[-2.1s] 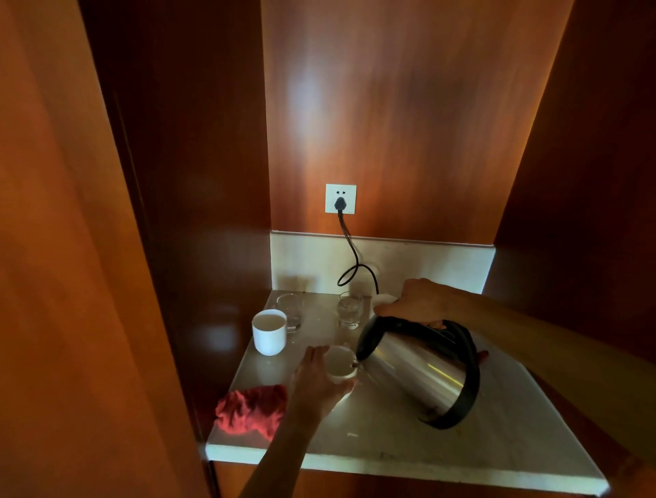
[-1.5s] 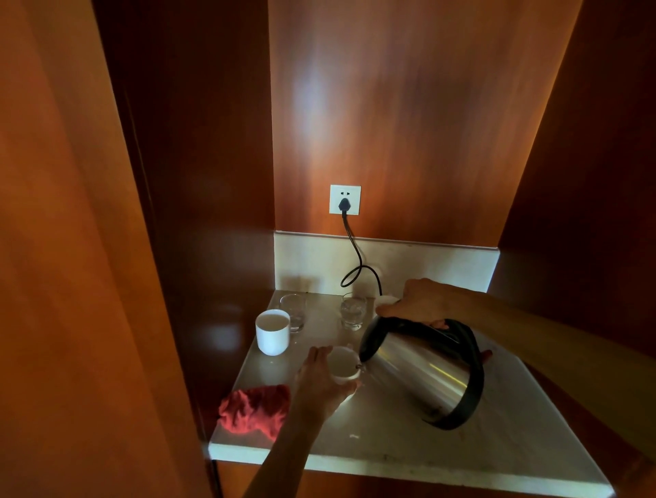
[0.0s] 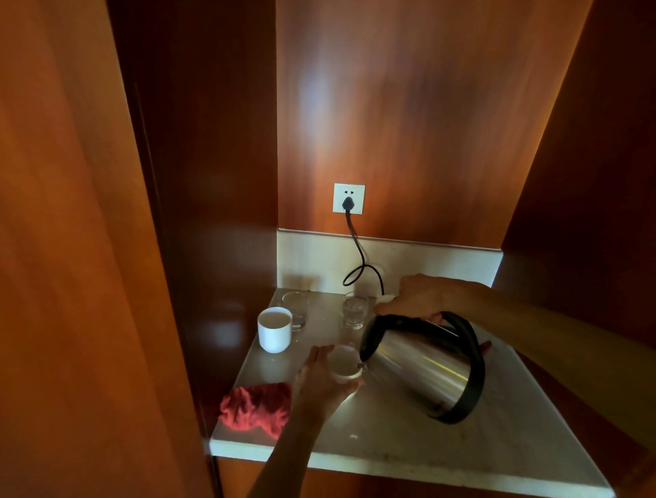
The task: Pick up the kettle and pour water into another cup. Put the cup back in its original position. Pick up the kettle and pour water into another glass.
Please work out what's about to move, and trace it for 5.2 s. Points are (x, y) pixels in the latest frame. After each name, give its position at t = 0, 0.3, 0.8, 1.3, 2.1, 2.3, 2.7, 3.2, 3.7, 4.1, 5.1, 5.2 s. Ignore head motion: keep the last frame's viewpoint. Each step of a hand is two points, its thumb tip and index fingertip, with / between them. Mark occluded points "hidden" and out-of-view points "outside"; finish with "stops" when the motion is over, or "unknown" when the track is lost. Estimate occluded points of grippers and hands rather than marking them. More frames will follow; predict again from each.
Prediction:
stainless steel kettle: (424, 366) (424, 365) (426, 372) (429, 373) (469, 334) (470, 332) (466, 324) (436, 315) (435, 310) (441, 320) (443, 396) (442, 394)
white ceramic cup: (344, 368) (344, 367) (344, 367) (344, 363) (335, 312) (331, 310) stops
clear drinking glass: (294, 309) (294, 309) (294, 309) (294, 309) (294, 309) (294, 309) (294, 309) (296, 309) (307, 286) (340, 326) (344, 385) (345, 385)
left hand: (366, 380)/(338, 345) (366, 382)/(338, 346) (366, 380)/(341, 347) (366, 369)/(338, 340) (356, 315)/(326, 298) (349, 313)/(321, 298) (350, 308)/(321, 291) (316, 316)/(296, 294) (320, 287)/(303, 270) (353, 335)/(337, 304) (366, 397)/(337, 354) (368, 394)/(335, 356)
right hand: (373, 309)/(410, 319) (373, 309)/(410, 319) (382, 308)/(418, 324) (430, 301)/(455, 333) (504, 293)/(521, 328) (509, 294)/(524, 328) (505, 289)/(521, 320) (474, 276)/(487, 309) (474, 268)/(488, 305) (478, 264)/(497, 307) (430, 313)/(431, 334) (422, 310)/(439, 343)

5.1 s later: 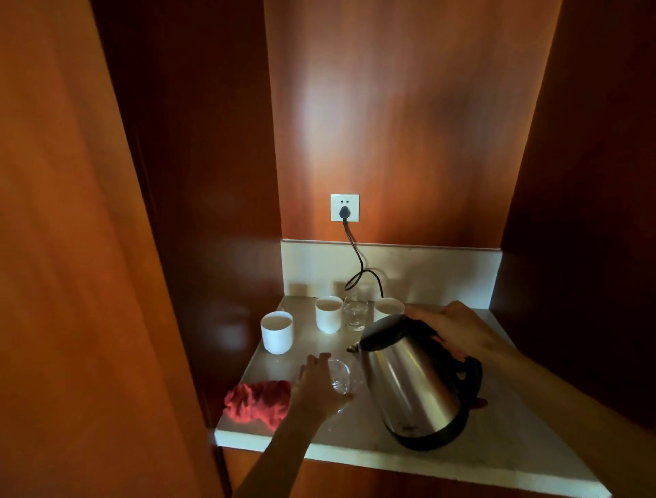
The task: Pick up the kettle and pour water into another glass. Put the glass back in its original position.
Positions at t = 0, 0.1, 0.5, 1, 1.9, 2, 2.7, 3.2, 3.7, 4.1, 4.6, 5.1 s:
stainless steel kettle: (415, 383) (415, 381) (411, 383) (406, 380) (397, 361) (398, 360) (395, 357) (392, 353) (390, 350) (390, 351) (404, 383) (382, 332)
clear drinking glass: (335, 380) (336, 380) (334, 380) (332, 381) (332, 379) (332, 379) (333, 379) (333, 378) (333, 380) (333, 379) (334, 382) (323, 337)
left hand: (356, 391)/(330, 352) (357, 388)/(328, 354) (352, 387)/(329, 354) (347, 386)/(325, 360) (347, 385)/(327, 359) (347, 385)/(327, 358) (349, 384)/(325, 358) (349, 385)/(324, 359) (349, 385)/(325, 359) (347, 387)/(325, 360) (348, 386)/(328, 366) (339, 335)/(317, 319)
right hand: (400, 305)/(407, 327) (394, 303)/(415, 335) (377, 312)/(407, 329) (370, 316)/(395, 326) (349, 315)/(378, 317) (347, 315)/(375, 318) (340, 316)/(367, 319) (339, 315)/(370, 311) (333, 317)/(362, 314) (334, 313)/(367, 312) (379, 313)/(396, 329) (409, 279)/(421, 312)

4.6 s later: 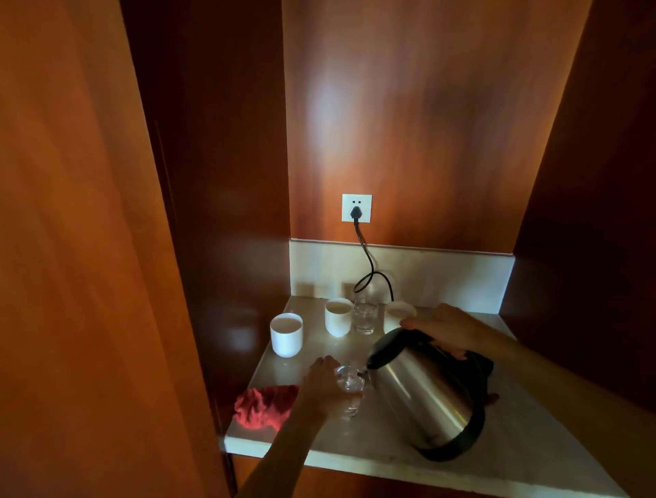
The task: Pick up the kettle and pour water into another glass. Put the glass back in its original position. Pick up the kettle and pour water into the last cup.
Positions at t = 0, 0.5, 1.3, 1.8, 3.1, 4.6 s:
stainless steel kettle: (426, 393) (403, 340) (400, 316) (392, 307) (450, 363) (441, 387)
clear drinking glass: (350, 388) (336, 341) (317, 325) stops
white ceramic cup: (286, 336) (286, 336) (286, 336) (288, 335) (360, 383) (358, 390)
left hand: (366, 394)/(343, 371) (355, 340)/(331, 322) (333, 318)/(313, 304) (320, 335)/(301, 306) (384, 386)/(365, 349) (378, 399)/(352, 360)
right hand: (401, 320)/(417, 336) (431, 286)/(445, 320) (435, 272)/(447, 307) (429, 264)/(441, 296) (475, 298)/(480, 331) (403, 319)/(430, 333)

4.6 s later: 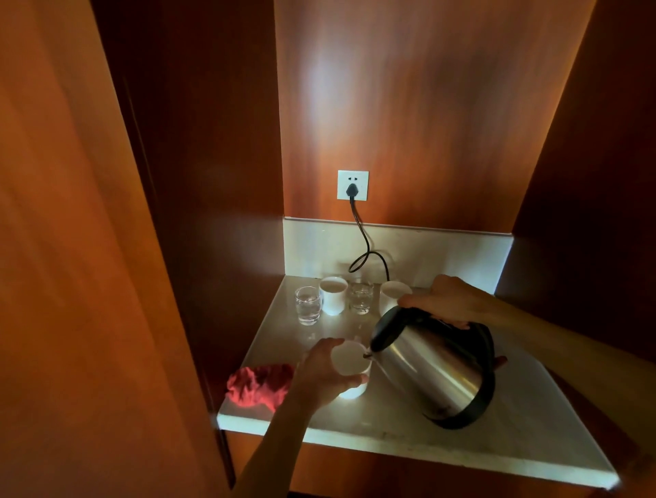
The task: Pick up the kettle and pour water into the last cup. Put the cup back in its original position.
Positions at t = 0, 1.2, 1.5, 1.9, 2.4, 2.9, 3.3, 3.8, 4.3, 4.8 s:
stainless steel kettle: (434, 368) (414, 329) (403, 322) (398, 319) (399, 319) (401, 319) (402, 319) (410, 323) (427, 354) (451, 303)
white ceramic cup: (351, 370) (349, 370) (348, 372) (345, 372) (344, 371) (345, 370) (346, 372) (345, 371) (353, 370) (365, 325)
left hand: (370, 379)/(344, 340) (367, 377)/(343, 337) (368, 379)/(343, 340) (366, 380)/(342, 340) (365, 378)/(340, 339) (367, 379)/(340, 337) (366, 380)/(339, 339) (367, 379)/(339, 339) (374, 372)/(343, 337) (388, 323)/(350, 303)
right hand: (397, 299)/(425, 314) (347, 304)/(381, 293) (333, 313)/(361, 297) (324, 317)/(351, 301) (326, 320)/(349, 301) (329, 318)/(352, 299) (328, 319)/(352, 294) (336, 316)/(363, 302) (380, 299)/(419, 312) (488, 251)/(501, 287)

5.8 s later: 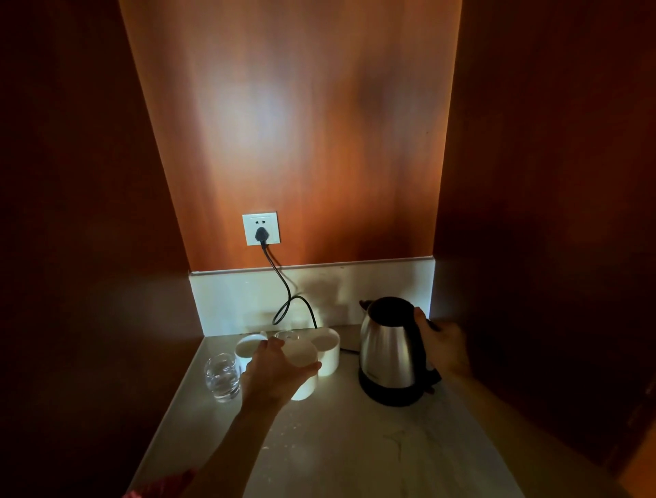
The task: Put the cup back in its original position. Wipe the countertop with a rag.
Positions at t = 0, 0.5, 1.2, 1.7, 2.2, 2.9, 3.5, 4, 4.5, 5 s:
white ceramic cup: (298, 370) (286, 380) (178, 420) (180, 412) (183, 405) stops
red rag: (162, 488) (162, 488) (162, 488) outside (173, 492) outside (241, 464) (251, 470) (254, 421) (256, 450)
left hand: (324, 364)/(290, 346) (312, 374)/(277, 360) (206, 408)/(167, 397) (199, 403)/(162, 392) (199, 396)/(165, 387) (150, 448)/(148, 431) (220, 470)/(224, 461) outside/(257, 483) (252, 433)/(255, 430) (251, 467)/(251, 448)
right hand: (416, 311)/(430, 344) (421, 312)/(425, 343) (256, 431)/(265, 423) outside outside/(151, 496) outside/(154, 497) (246, 465)/(238, 461) outside/(262, 493) (262, 432)/(260, 418) (266, 476)/(262, 454)

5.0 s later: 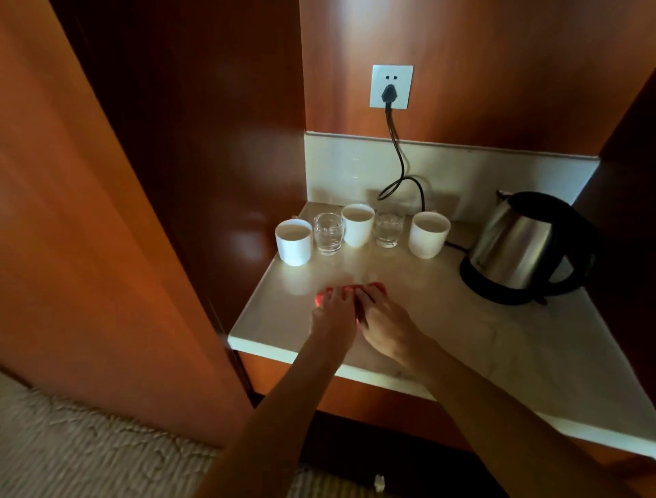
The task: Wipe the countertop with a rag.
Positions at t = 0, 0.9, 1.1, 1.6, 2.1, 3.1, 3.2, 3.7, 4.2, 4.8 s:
red rag: (351, 298) (376, 291) (375, 273) (372, 253) (367, 250) (362, 248) (366, 249) (388, 255) (400, 267) (429, 265)
left hand: (351, 305)/(351, 292) (380, 302)/(378, 290) (379, 298)/(377, 283) (376, 272)/(376, 260) (372, 266)/(371, 262) (369, 265)/(367, 263) (368, 276)/(367, 261) (389, 270)/(394, 252) (405, 279)/(407, 266) (435, 274)/(436, 264)
right hand: (361, 317)/(359, 300) (387, 324)/(389, 299) (383, 287)/(384, 276) (377, 262)/(373, 253) (375, 260)/(368, 251) (369, 257)/(362, 249) (374, 258)/(369, 249) (393, 266)/(393, 258) (403, 279)/(402, 271) (433, 274)/(435, 261)

